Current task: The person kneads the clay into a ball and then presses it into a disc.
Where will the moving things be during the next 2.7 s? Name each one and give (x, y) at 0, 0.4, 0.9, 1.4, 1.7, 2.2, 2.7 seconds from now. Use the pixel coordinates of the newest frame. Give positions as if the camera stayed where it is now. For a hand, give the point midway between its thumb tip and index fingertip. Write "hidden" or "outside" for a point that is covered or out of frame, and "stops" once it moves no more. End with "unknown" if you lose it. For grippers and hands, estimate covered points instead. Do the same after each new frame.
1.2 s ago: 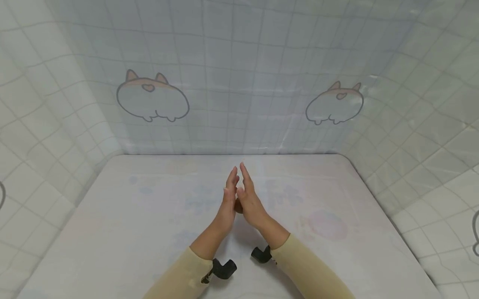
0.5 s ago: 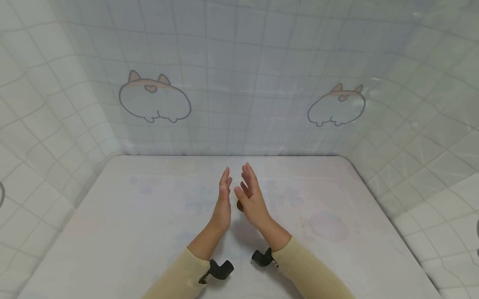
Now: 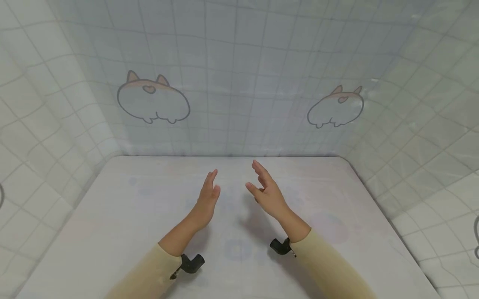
brown clay ball: (261, 195) (275, 187) hidden hidden hidden hidden hidden
left hand: (210, 176) (199, 182) (192, 191) stops
right hand: (243, 172) (254, 175) (262, 189) (262, 190) (261, 187) (257, 188) (257, 185)

